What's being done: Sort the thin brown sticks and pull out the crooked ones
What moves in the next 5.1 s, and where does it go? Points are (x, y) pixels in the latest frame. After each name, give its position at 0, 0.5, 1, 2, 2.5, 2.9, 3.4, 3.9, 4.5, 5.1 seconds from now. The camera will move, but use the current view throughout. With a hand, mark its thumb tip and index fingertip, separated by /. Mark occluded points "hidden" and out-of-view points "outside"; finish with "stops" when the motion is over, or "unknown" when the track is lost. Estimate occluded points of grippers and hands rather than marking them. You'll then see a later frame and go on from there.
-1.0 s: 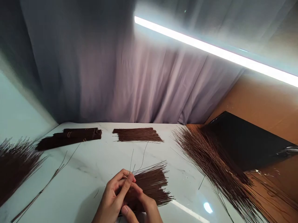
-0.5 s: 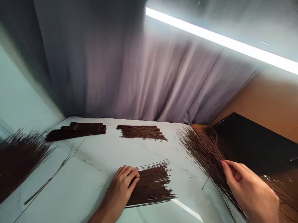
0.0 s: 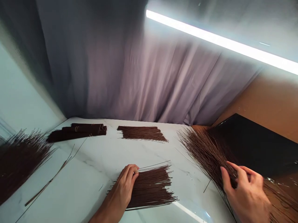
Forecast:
thin brown sticks, small bunch: hidden hidden (145, 163) (131, 163) (133, 165) (135, 168) (135, 168) (136, 169) (139, 177) (136, 173)
left hand: (135, 174)/(140, 176) (135, 171)/(139, 175) (136, 171)/(141, 172) (131, 163)/(132, 171) (134, 167)/(135, 176) (137, 168)/(136, 181) (136, 168)/(133, 181) (137, 166)/(135, 179) (143, 179)/(140, 191) (142, 178)/(138, 190)
right hand: (220, 169)/(225, 161) (150, 138)/(150, 137) (156, 135)/(152, 135) (146, 176)/(141, 177) (146, 172)/(144, 178) (150, 178)/(148, 184) (146, 178)/(146, 186) (148, 176)/(148, 183) (161, 164)/(161, 168) (140, 169)/(132, 164)

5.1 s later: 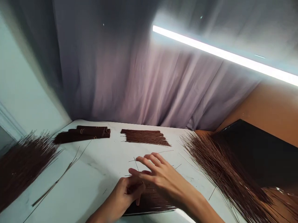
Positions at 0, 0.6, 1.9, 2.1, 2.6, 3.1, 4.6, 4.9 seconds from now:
thin bent brown stick: (161, 152) (161, 152) (159, 155) (157, 158) hidden hidden hidden hidden
thin brown sticks, small bunch: (141, 177) (145, 170) hidden hidden hidden hidden hidden hidden
thin brown sticks, small bunch: hidden hidden hidden hidden (173, 158) (147, 161) (161, 191) (144, 169)
left hand: (147, 182)/(143, 194) (144, 175)/(140, 185) (143, 156)/(144, 159) (143, 158)/(145, 162) (146, 178)/(147, 182) (140, 168)/(144, 170) (161, 200)/(157, 214) (151, 175)/(149, 187)
right hand: (145, 173)/(137, 168) (159, 167)/(153, 162) (206, 169)/(205, 162) (167, 162)/(163, 157) (182, 167)/(178, 167) (175, 177)/(167, 170) (162, 176)/(162, 184) (163, 193)/(161, 202)

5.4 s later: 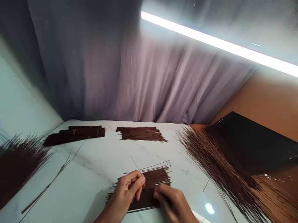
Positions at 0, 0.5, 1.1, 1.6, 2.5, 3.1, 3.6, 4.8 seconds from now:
thin brown sticks, small bunch: (140, 171) (139, 171) (140, 171) (139, 172) (139, 166) (141, 162) (142, 165) hidden
left hand: (145, 175)/(143, 188) (139, 171)/(140, 182) (142, 172)/(140, 180) (142, 173)/(139, 183) (138, 169)/(133, 179) (136, 169)/(133, 179) (140, 172)/(139, 179) (137, 178)/(140, 182)
right hand: (157, 188)/(156, 196) (150, 192)/(152, 203) (164, 177)/(164, 183) (166, 155)/(165, 158) (149, 157)/(146, 159) (162, 140)/(159, 140) (165, 164)/(159, 162) (221, 162)/(222, 162)

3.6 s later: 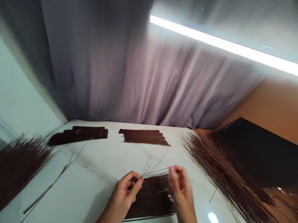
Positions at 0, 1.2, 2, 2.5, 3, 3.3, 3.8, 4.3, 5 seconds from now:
thin brown sticks, small bunch: hidden hidden hidden (148, 168) (138, 167) (136, 169) (135, 170) (142, 184) (141, 175)
left hand: (143, 179)/(142, 185) (139, 184)/(142, 189) (139, 181)/(142, 188) (138, 177)/(144, 177) (136, 171)/(140, 176) (137, 170)/(138, 178) (136, 170)/(138, 181) (147, 188)/(145, 206) (148, 185)/(143, 203)
right hand: (169, 171)/(163, 169) (229, 171)/(230, 172) (166, 145)/(166, 143) (157, 139)/(155, 141) (155, 179)/(151, 179) (152, 182)/(146, 179) (151, 182)/(144, 181) (150, 172)/(150, 180) (159, 182)/(155, 187)

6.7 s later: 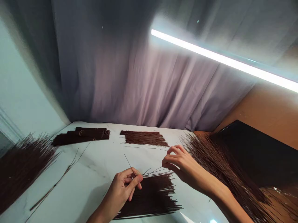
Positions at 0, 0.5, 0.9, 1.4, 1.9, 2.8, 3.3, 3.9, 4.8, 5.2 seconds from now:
thin brown sticks, small bunch: (142, 174) (139, 172) (143, 169) (144, 169) (142, 165) (147, 168) (144, 164) (142, 162) hidden hidden
left hand: (143, 174)/(141, 184) (144, 175)/(141, 186) (142, 173)/(140, 182) (141, 173)/(140, 183) (140, 170)/(138, 182) (146, 176)/(146, 184) (143, 171)/(141, 181) (138, 168)/(139, 178) (142, 184)/(143, 190) (140, 180)/(145, 185)
right hand: (165, 163)/(166, 170) (141, 166)/(140, 163) (151, 163)/(147, 164) (161, 149)/(159, 159) (158, 147)/(155, 154) (152, 151)/(152, 162) (150, 151)/(146, 158) (144, 170)/(139, 171) (235, 174)/(237, 175) (176, 156)/(174, 154)

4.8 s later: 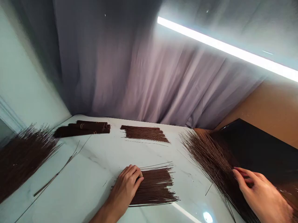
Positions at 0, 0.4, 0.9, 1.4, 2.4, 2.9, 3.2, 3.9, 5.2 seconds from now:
thin crooked brown stick: (145, 143) (145, 143) (146, 143) (158, 151) (192, 172) (192, 172) (192, 172) (192, 172) hidden
thin brown sticks, small bunch: hidden hidden hidden hidden hidden hidden (161, 154) (133, 167) (140, 172)
left hand: (141, 176)/(142, 181) (139, 172)/(144, 176) (139, 173)/(144, 176) (138, 172)/(143, 173) (135, 168)/(139, 172) (134, 166)/(137, 172) (136, 172)/(139, 176) (146, 169)/(145, 181) (144, 169)/(139, 179)
right hand: (234, 170)/(235, 171) (176, 151)/(174, 149) (155, 146)/(156, 145) (198, 156)/(195, 152) (225, 163)/(232, 164) (190, 174)/(183, 169) (180, 171)/(173, 166) (153, 198)/(151, 180) (215, 149)/(217, 146)

